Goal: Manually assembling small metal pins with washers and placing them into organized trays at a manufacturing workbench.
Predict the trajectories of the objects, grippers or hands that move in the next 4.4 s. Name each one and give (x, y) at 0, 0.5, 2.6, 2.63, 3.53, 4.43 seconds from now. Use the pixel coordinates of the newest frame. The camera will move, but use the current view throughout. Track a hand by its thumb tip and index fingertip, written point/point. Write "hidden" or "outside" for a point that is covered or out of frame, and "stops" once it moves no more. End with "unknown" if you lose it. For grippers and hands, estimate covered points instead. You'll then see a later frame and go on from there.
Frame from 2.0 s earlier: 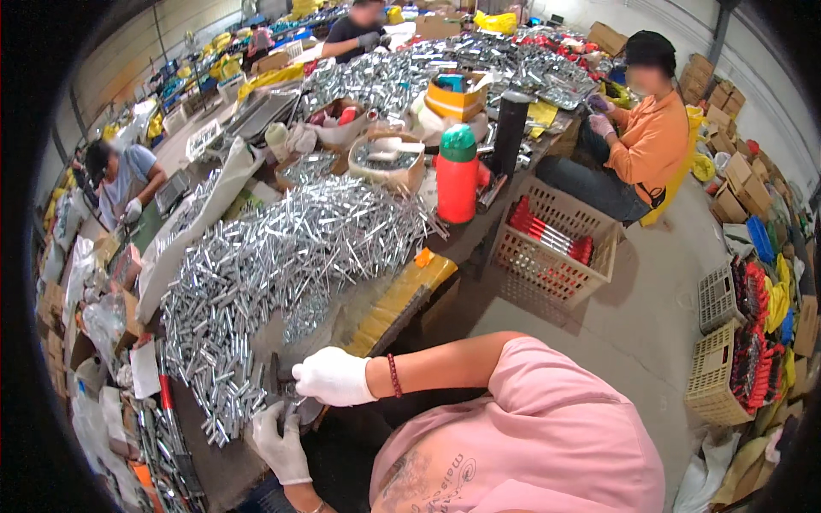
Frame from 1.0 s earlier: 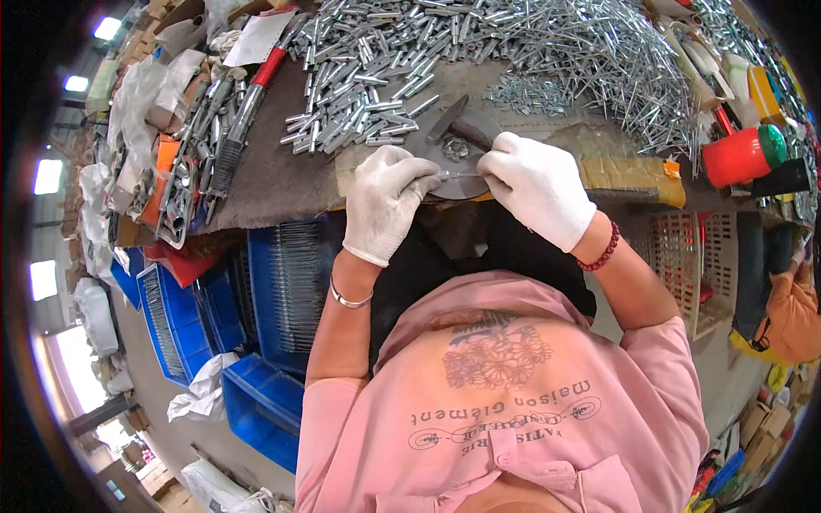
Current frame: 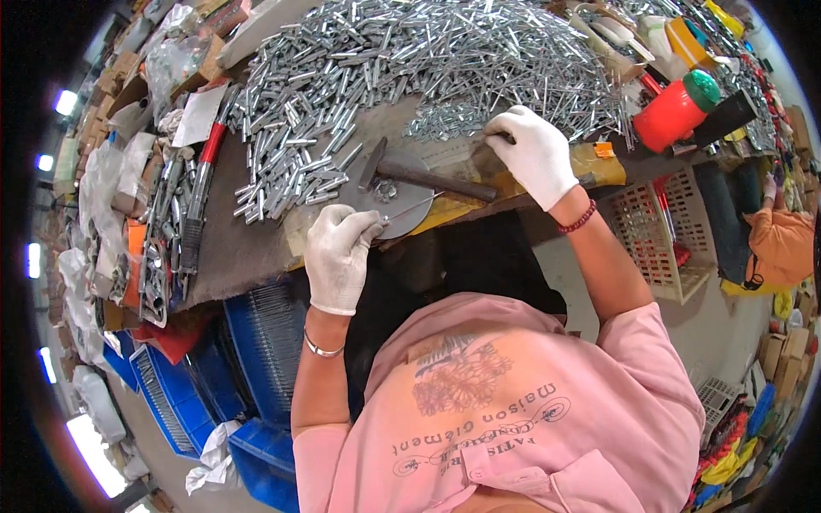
thin metal pin: (416, 205) (399, 212) hidden hidden (420, 207) (414, 203)
right hand: (489, 138)/(489, 134) (462, 145)/(460, 142) (380, 230)/(362, 219) (385, 227)/(366, 217) (455, 184)/(428, 156) (470, 210)/(431, 180)

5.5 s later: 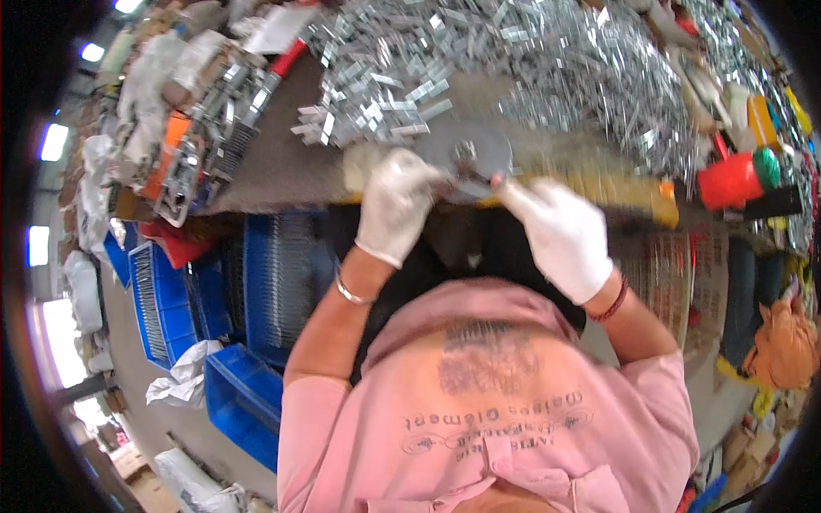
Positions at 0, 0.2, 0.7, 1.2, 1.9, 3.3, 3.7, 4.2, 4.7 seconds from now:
small dark hammer: (485, 181) (500, 179) (507, 162) stops
silver metal sleeve: (439, 181) (453, 199) (464, 199) (449, 190) (420, 207) hidden hidden hidden hidden
thin metal pin: hidden hidden (485, 208) (467, 226) (439, 242) hidden hidden hidden hidden
silver metal sleeve: hidden hidden hidden hidden hidden hidden hidden (395, 158) (438, 179)
left hand: (433, 193)/(441, 188) (451, 204)/(448, 198) (458, 200)/(455, 190) (443, 212)/(428, 178) (427, 229)/(404, 197) (281, 314)/(278, 317) (352, 186)/(352, 175) (400, 166)/(393, 159) (429, 175)/(429, 163)
right hand: (536, 213)/(497, 176) (523, 204)/(505, 173) (503, 215)/(510, 207) (475, 245)/(466, 236) (453, 261)/(448, 251) (490, 250)/(477, 236) (478, 264)/(468, 260) (574, 229)/(573, 219) (617, 131)/(633, 122)

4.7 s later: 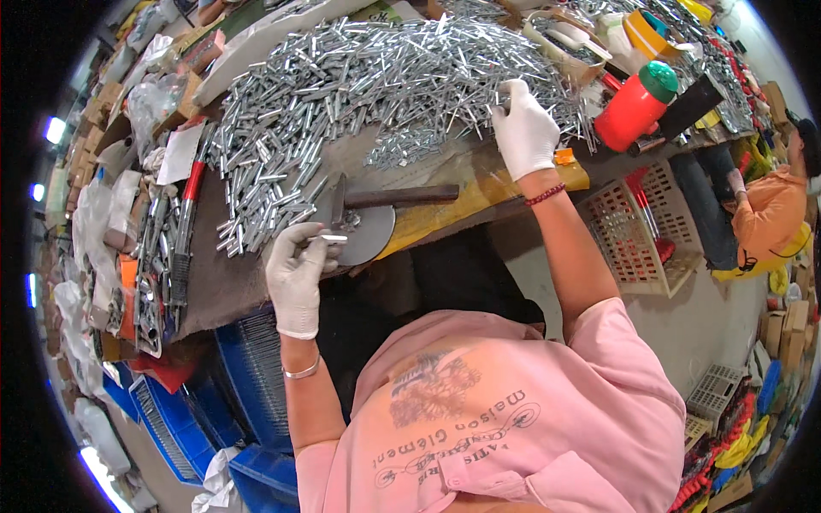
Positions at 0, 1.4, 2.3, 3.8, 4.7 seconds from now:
silver metal sleeve: (331, 237) (351, 241) (350, 244) (352, 241) (342, 244)
thin metal pin: hidden (364, 234) (382, 227) (381, 228) (370, 247)
left hand: (320, 238)/(319, 226) (347, 245)/(342, 237) (350, 247)/(343, 243) (350, 244)/(343, 239) (342, 239)/(341, 236)
right hand: (495, 109)/(507, 92) (373, 228)/(370, 224) (439, 149)/(440, 144) (409, 193)/(391, 176) (412, 214)/(384, 199)

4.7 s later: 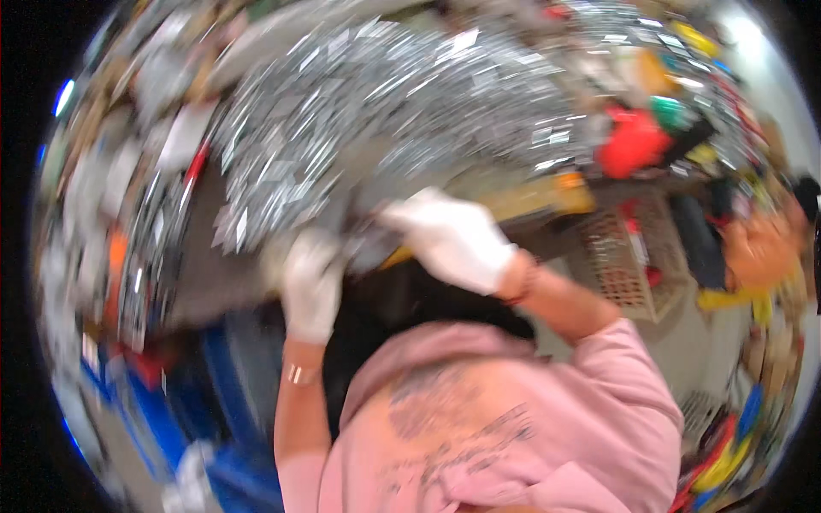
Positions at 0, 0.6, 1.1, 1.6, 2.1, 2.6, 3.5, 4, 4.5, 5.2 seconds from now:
silver metal sleeve: (340, 257) (333, 258) (332, 265) (232, 347) hidden hidden hidden hidden hidden hidden
thin metal pin: (368, 262) (360, 273) (353, 287) (269, 367) hidden hidden hidden hidden hidden hidden
silver metal sleeve: hidden hidden hidden hidden hidden hidden hidden (298, 262) (360, 245) (344, 232)
left hand: (341, 252)/(340, 250) (321, 266)/(313, 245) (331, 280)/(308, 250) (246, 354)/(221, 339) (262, 435)/(258, 433) (260, 430)/(260, 431) (234, 246)/(227, 223) (289, 277)/(284, 252) (346, 258)/(357, 250) (357, 237)/(350, 230)
right hand: (414, 232)/(387, 215) (375, 283)/(372, 275) (370, 304)/(364, 298) (362, 331)/(342, 305) (367, 320)/(352, 306) (370, 327)/(354, 315) (403, 314)/(387, 298) (552, 166)/(550, 159) (541, 146)/(535, 127) (506, 133)/(503, 123)

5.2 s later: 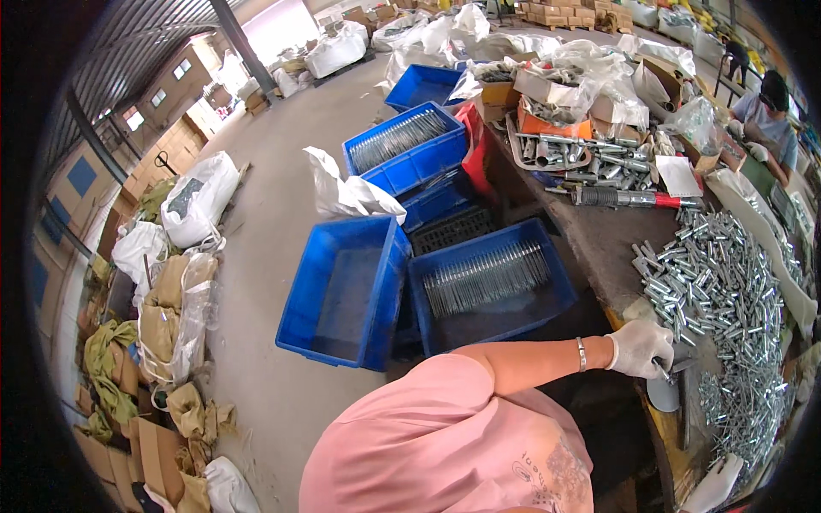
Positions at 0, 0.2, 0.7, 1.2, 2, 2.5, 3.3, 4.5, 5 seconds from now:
silver metal sleeve: (659, 366) (663, 380) (654, 371) (655, 376) (648, 377) stops
thin metal pin: hidden hidden (687, 401) (662, 396) (654, 387) (657, 401) stops
right hand: (718, 461)/(725, 456) (700, 473)/(710, 464) (687, 415)/(693, 405) (665, 412)/(668, 407) (658, 408)/(657, 398) (695, 425)/(699, 424) (692, 424)/(699, 421) (677, 422)/(694, 399) (666, 416)/(682, 396)

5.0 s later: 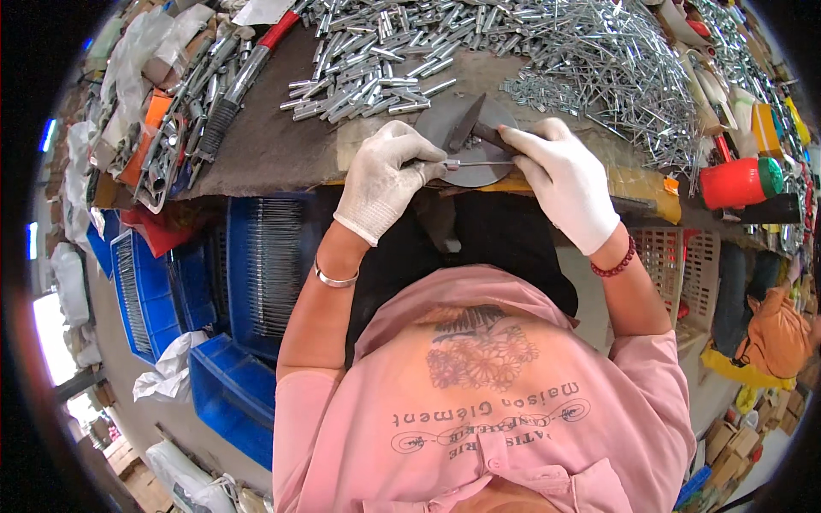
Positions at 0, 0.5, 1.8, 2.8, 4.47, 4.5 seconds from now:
thin metal pin: (486, 163) (469, 202) hidden hidden hidden hidden
silver metal sleeve: hidden hidden hidden (370, 89) (447, 161) (446, 162)
left hand: (439, 169)/(439, 158) (434, 182)/(421, 147) (265, 314)/(263, 315) (382, 97)/(373, 77) (442, 165)/(442, 154) (441, 165)/(440, 154)
right hand: (520, 163)/(508, 131) (478, 229)/(472, 219) (461, 241)/(442, 217) (488, 251)/(475, 236) (494, 164)/(494, 161) (493, 164)/(494, 162)

